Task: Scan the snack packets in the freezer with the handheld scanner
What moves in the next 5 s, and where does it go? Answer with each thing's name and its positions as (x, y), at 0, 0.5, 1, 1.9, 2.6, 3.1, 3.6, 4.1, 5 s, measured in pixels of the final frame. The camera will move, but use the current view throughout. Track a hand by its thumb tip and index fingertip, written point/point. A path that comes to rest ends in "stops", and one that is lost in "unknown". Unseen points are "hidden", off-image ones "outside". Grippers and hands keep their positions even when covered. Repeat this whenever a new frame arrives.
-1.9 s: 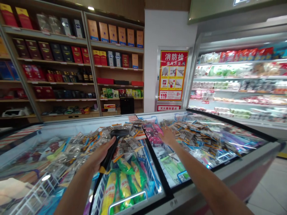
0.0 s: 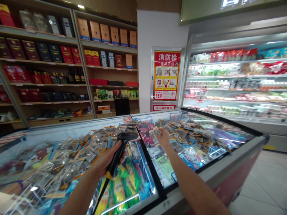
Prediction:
black and yellow handheld barcode scanner: (120, 150) (106, 150) (95, 157) (111, 151) (124, 148) (117, 149) (107, 150) (98, 154) (86, 162)
clear snack packet with orange trim: (155, 135) (162, 135) hidden hidden hidden hidden hidden hidden hidden
left hand: (122, 142)/(125, 150) (110, 140)/(113, 148) (101, 145)/(103, 153) (116, 141)/(117, 153) (127, 138)/(131, 145) (120, 138)/(124, 146) (110, 141)/(112, 150) (102, 144)/(104, 152) (93, 149)/(95, 160)
right hand: (157, 135)/(158, 130) (164, 135)/(162, 133) unknown

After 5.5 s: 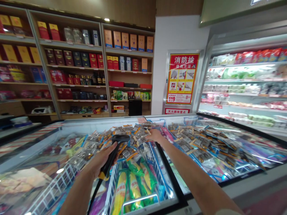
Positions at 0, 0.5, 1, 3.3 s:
black and yellow handheld barcode scanner: (113, 154) (140, 143) (140, 144) (139, 146)
clear snack packet with orange trim: (145, 137) (166, 140) (163, 145) (174, 136)
left hand: (119, 143)/(119, 155) (142, 134)/(144, 143) (141, 136)/(145, 143) (144, 138)/(144, 146)
right hand: (146, 138)/(147, 135) (172, 139)/(174, 137) (168, 139)/(169, 137) (176, 136)/(176, 134)

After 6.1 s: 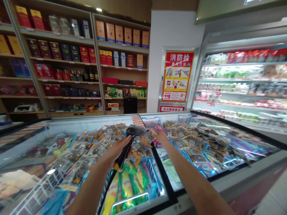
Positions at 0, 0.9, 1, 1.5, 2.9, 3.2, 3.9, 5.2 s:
black and yellow handheld barcode scanner: (126, 146) (131, 149) (132, 148) (134, 148) (128, 145) (123, 144) (124, 144) (135, 149)
clear snack packet with orange trim: hidden (160, 139) (163, 134) (166, 131) (195, 129) hidden hidden hidden
clear snack packet with orange trim: hidden hidden hidden hidden hidden hidden (146, 148) (167, 134)
left hand: (133, 135)/(132, 146) (138, 139)/(138, 150) (137, 138)/(138, 149) (137, 137)/(141, 146) (134, 136)/(134, 144) (129, 134)/(128, 145) (130, 134)/(129, 145) (138, 138)/(141, 146)

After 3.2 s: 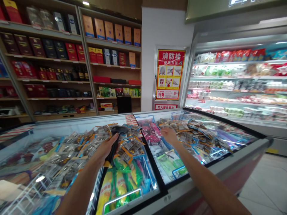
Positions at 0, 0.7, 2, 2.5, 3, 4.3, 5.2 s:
black and yellow handheld barcode scanner: (114, 143) (115, 144) (126, 147) (123, 147) (119, 146) (130, 146) (128, 145)
clear snack packet with orange trim: hidden (139, 147) (159, 131) (173, 131) hidden hidden hidden
left hand: (120, 134)/(120, 144) (121, 134)/(120, 144) (128, 137)/(132, 145) (127, 136)/(129, 146) (122, 136)/(124, 145) (133, 135)/(136, 145) (131, 136)/(133, 145)
right hand: (162, 131)/(160, 132) (139, 140)/(145, 148) (160, 131)/(159, 128) (176, 130)/(175, 124) (173, 135)/(174, 132) unknown

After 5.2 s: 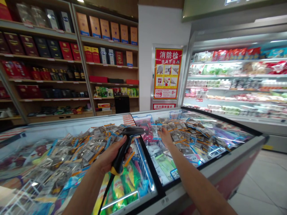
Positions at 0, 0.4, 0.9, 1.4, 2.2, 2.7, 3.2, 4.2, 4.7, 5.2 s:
black and yellow handheld barcode scanner: (124, 147) (124, 147) (129, 140) (129, 139) (127, 144) (105, 154) (106, 153) (88, 168) (119, 147) (118, 148)
clear snack packet with blue trim: (157, 132) (157, 131) (157, 131) (157, 131) (160, 129) (162, 127) (179, 124) hidden hidden hidden
clear snack packet with orange trim: hidden hidden hidden hidden hidden hidden hidden (125, 156) (151, 134) (151, 133)
left hand: (127, 137)/(129, 147) (127, 136)/(131, 143) (135, 131)/(135, 140) (133, 130)/(135, 138) (132, 134)/(134, 143) (113, 141)/(114, 153) (114, 142)/(114, 152) (98, 151)/(100, 165) (124, 136)/(125, 146) (122, 136)/(126, 144)

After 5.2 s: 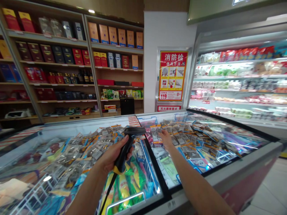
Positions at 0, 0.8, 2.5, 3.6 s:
black and yellow handheld barcode scanner: (126, 148) (119, 150) stops
clear snack packet with orange trim: (157, 135) (175, 125) hidden hidden
clear snack packet with dark contents: hidden hidden (153, 130) (169, 127)
left hand: (129, 136)/(132, 144) (125, 139)/(126, 149) (122, 140)/(125, 149) (122, 140)/(125, 148)
right hand: (158, 132)/(159, 132) (176, 128)/(174, 126) (153, 134)/(153, 131) (169, 128)/(170, 123)

